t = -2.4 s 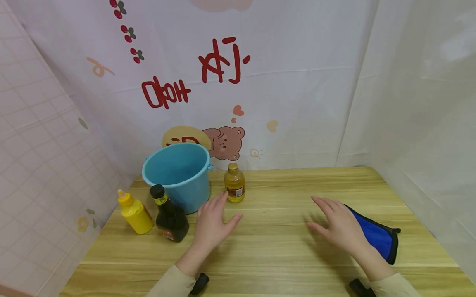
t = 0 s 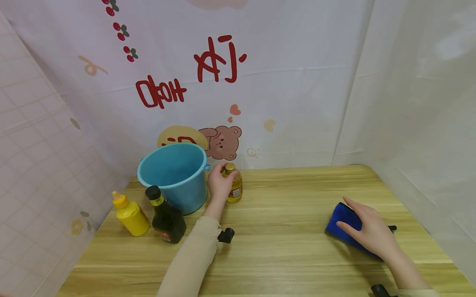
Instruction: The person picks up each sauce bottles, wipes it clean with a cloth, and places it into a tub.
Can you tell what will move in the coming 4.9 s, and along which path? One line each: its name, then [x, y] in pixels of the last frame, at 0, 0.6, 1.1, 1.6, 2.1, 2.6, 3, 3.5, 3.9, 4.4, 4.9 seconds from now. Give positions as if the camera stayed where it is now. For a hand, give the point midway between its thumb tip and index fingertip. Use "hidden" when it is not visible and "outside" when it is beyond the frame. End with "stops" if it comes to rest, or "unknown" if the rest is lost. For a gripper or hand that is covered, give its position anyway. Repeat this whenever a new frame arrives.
small clear bottle of yellow oil: [234, 184] [245, 185] [252, 197] [255, 205] stops
blue cloth with black edge: [350, 224] [350, 224] [350, 224] [350, 224] [350, 224] [351, 230] [352, 230] [349, 228] [333, 216] [305, 206] [285, 201]
left hand: [232, 167] [246, 168] [254, 180] [258, 188] stops
right hand: [342, 212] [344, 220] [340, 225] [340, 228] [339, 228] [338, 229] [339, 228] [340, 221] [324, 204] [299, 192] [278, 186]

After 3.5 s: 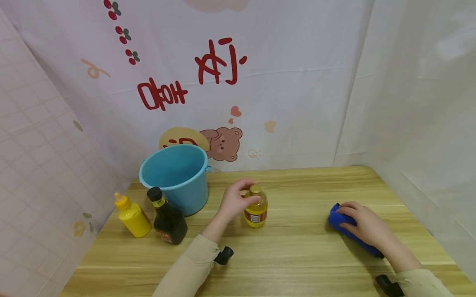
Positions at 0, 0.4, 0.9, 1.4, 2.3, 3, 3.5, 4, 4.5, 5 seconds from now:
blue cloth with black edge: [350, 229] [333, 217] [305, 207] [285, 202] [280, 209] [282, 212] [285, 217] [286, 218] [285, 225] [286, 204]
right hand: [341, 222] [324, 205] [299, 193] [279, 187] [272, 198] [276, 203] [276, 205] [277, 207] [275, 219] [280, 187]

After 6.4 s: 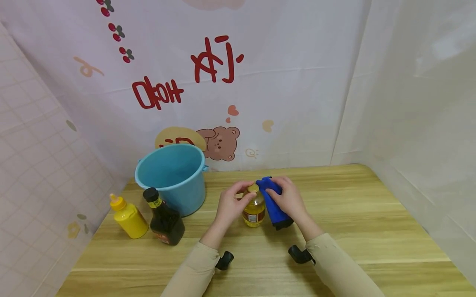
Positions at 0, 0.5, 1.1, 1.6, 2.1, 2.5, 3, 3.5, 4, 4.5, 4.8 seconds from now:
blue cloth with black edge: [274, 204] [278, 216] [280, 206] [272, 199] [275, 202] [276, 206] [279, 217] [283, 218] [292, 213] [293, 210] [294, 209]
right hand: [269, 186] [269, 198] [274, 187] [267, 179] [268, 185] [270, 186] [270, 199] [275, 199] [289, 193] [291, 191] [292, 190]

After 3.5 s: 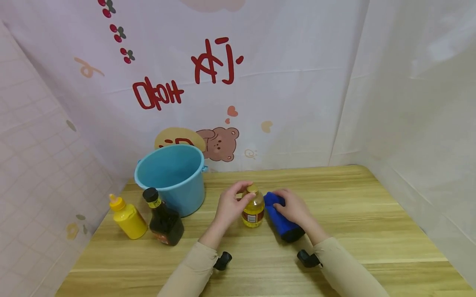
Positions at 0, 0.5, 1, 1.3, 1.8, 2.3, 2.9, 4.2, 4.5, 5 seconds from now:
blue cloth with black edge: [282, 219] [291, 213] [292, 210] [293, 209] [290, 207] [284, 201] [274, 198] [276, 205] [278, 213] [280, 219]
right hand: [274, 200] [288, 193] [290, 191] [291, 190] [289, 189] [284, 182] [272, 180] [273, 187] [274, 193] [273, 200]

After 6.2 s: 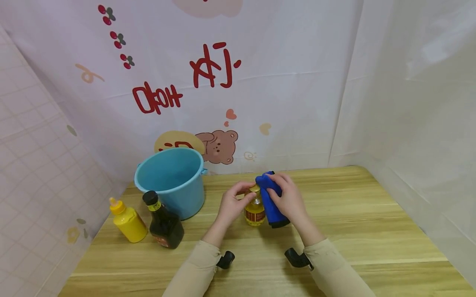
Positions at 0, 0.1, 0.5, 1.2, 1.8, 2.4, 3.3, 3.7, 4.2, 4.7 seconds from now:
blue cloth with black edge: [271, 201] [271, 202] [275, 206] [277, 213] [280, 220] [287, 211] stops
right hand: [268, 183] [268, 185] [271, 188] [273, 194] [272, 202] [284, 192] [289, 189] stops

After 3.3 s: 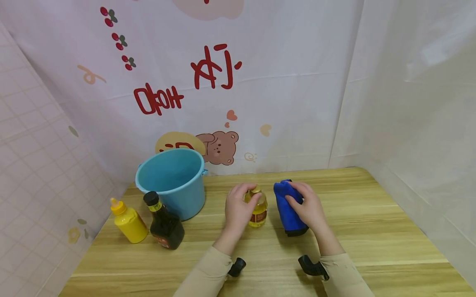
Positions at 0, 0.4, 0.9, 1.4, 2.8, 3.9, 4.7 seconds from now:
blue cloth with black edge: [289, 209] [289, 208] [289, 208] [287, 208] [273, 205] [281, 220] [273, 202]
right hand: [289, 190] [289, 190] [290, 190] [287, 190] [268, 188] [273, 203] [270, 184]

